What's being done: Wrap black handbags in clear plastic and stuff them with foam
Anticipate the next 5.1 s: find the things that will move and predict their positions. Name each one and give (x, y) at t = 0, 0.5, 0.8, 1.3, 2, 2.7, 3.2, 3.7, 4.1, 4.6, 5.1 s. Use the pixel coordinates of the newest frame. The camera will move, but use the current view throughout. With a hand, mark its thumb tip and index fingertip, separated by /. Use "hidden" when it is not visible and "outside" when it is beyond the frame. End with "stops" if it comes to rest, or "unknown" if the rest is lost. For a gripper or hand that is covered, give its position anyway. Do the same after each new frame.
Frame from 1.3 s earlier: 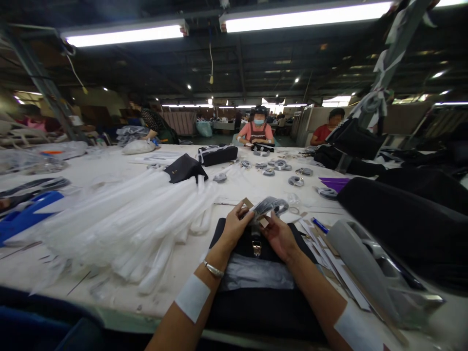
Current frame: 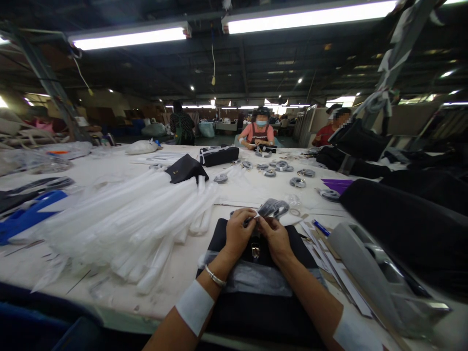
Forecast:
coiled plastic-wrapped bag strap: (269, 210) (271, 209) (270, 209) (268, 211) (267, 211) (266, 211) (266, 210) (267, 212) (268, 211) (264, 209) (245, 202)
piece of clear tape: hidden hidden hidden hidden hidden (374, 294) (259, 219) (261, 220) (261, 218) hidden hidden
left hand: (255, 218)/(259, 216) (259, 220)/(263, 211) (258, 218)/(258, 209) (259, 219)/(256, 211) (258, 221)/(255, 211) (258, 220)/(254, 210) (258, 222)/(253, 209) (259, 224)/(255, 210) (258, 222)/(256, 212) (257, 219)/(255, 210) (246, 212)/(250, 207)
right hand: (260, 217)/(260, 218) (263, 217)/(263, 214) (261, 216)/(259, 213) (399, 265)/(400, 263) outside/(458, 322) (377, 295)/(374, 291) (259, 218)/(259, 223) (261, 224)/(260, 224) (259, 222)/(259, 222) (259, 219)/(256, 218) (248, 191)/(247, 189)

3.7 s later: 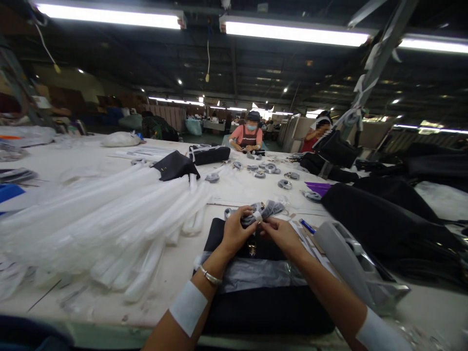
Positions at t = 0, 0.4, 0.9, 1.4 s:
coiled plastic-wrapped bag strap: (265, 212) (265, 210) (262, 208) (243, 202)
left hand: (257, 224)/(253, 210) (256, 222)/(254, 212) (255, 218)/(253, 210) (245, 211)/(249, 206)
right hand: (259, 223)/(258, 223) (257, 221)/(256, 221) (258, 218)/(254, 217) (245, 191)/(243, 189)

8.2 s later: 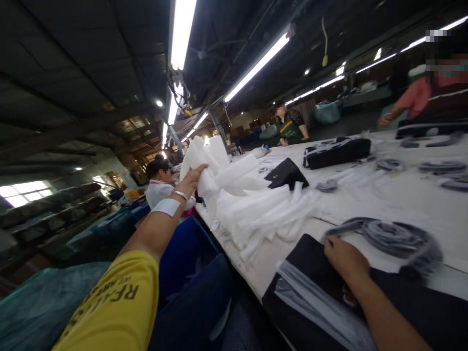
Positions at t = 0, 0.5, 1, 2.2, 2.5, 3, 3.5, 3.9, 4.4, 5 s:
black handbag with plastic wrap: (336, 307) (336, 307) (336, 307) (336, 307) (368, 324) (374, 322) (385, 313) (391, 322) (392, 327) (376, 319)
bunch of white foam strips: (207, 161) (347, 210) (344, 205) stops
white foam strip: hidden (360, 253) (350, 250) outside outside outside outside outside outside outside
left hand: (211, 164)/(206, 162) (312, 176)/(305, 174) (334, 246)/(342, 229) (443, 289)/(458, 293) outside (459, 332)/(454, 307) (463, 313)/(465, 300) (467, 336)/outside (432, 305)/(442, 318) (458, 322)/(456, 315)

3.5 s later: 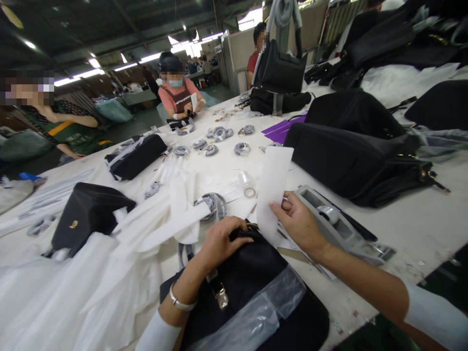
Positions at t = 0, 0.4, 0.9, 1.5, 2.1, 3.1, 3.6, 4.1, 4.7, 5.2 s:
black handbag with plastic wrap: (245, 302) (249, 301) (251, 301) (244, 312) (243, 315) (240, 310) (241, 305) (244, 313) (239, 309) (235, 305)
white foam strip: (273, 192) (280, 198) (286, 194) (258, 238) (266, 241) (258, 233) (253, 229) (266, 249) (291, 287) (284, 282)
left hand: (252, 239)/(248, 230) (261, 254)/(256, 241) (249, 259)/(254, 260) (255, 247)/(252, 242) (257, 247)/(256, 244) (252, 243)/(250, 241) (252, 245)/(250, 241) (264, 254)/(265, 236) (287, 266)/(272, 267) (284, 257)/(270, 267)
right hand: (271, 204)/(271, 197) (280, 212)/(280, 204) (282, 219)/(281, 210) (278, 265)/(273, 265) (308, 294)/(309, 307) unknown

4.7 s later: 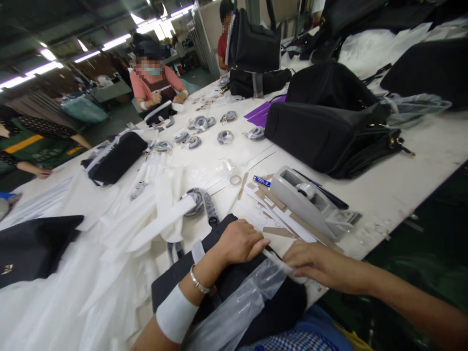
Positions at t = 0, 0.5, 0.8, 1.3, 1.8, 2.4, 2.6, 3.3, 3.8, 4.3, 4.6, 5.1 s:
black handbag with plastic wrap: (230, 288) (226, 287) (228, 290) (225, 301) (231, 297) (224, 302) (224, 302) (226, 297) (207, 293) (209, 292) (205, 293) (196, 305)
white foam strip: (276, 260) (269, 255) (273, 249) hidden hidden hidden hidden hidden hidden hidden hidden hidden
white foam strip: hidden hidden hidden hidden (152, 234) (157, 239) (161, 243) (90, 265) (93, 284) (131, 288) (118, 305) outside
left hand: (268, 244)/(257, 246) (265, 236)/(255, 247) (267, 231)/(261, 230) (231, 297)/(228, 268) (239, 350)/(225, 300) (148, 238)/(146, 227) (156, 238)/(147, 227) (146, 339)/(157, 325) outside/(144, 337) outside/(138, 335) (143, 334)/(150, 340) outside
right hand: (292, 269)/(289, 278) (280, 266)/(281, 272) (288, 267)/(266, 247) (263, 287)/(250, 277) (164, 214)/(168, 221) (161, 237)/(163, 242) (158, 246)/(162, 245) (97, 293)/(122, 275) (99, 297)/(124, 281) (149, 301)/(165, 294) (121, 304)/(134, 298) (124, 336)/(136, 330)

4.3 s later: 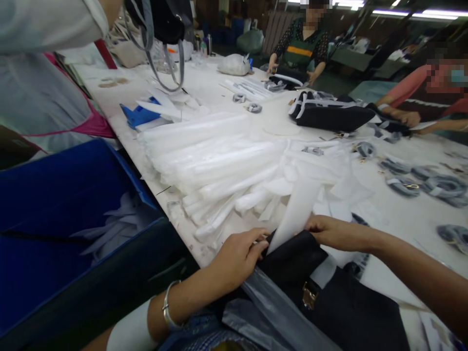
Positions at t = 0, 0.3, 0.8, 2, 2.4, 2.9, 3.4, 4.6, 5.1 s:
black handbag with plastic wrap: (314, 304) (309, 297) (305, 293) (313, 294) (320, 304) (330, 330) outside outside outside
white foam strip: (294, 214) (290, 214) (263, 248) (253, 264) (260, 281) hidden hidden hidden hidden
left hand: (270, 245)/(275, 242) (273, 244)/(267, 249) (237, 257)/(241, 261) (219, 270)/(232, 276) (245, 280)/(245, 260) (250, 292)/(268, 263) (269, 284)/(286, 266) (319, 213)/(310, 214) (270, 180)/(276, 178)
right hand: (299, 241)/(303, 253) (306, 225)/(302, 228) (285, 238)/(284, 242) (286, 258)/(277, 256) (277, 262)/(274, 255) (267, 238)/(261, 223) (320, 284)/(316, 260) (323, 274)/(313, 255) (320, 272)/(310, 253)

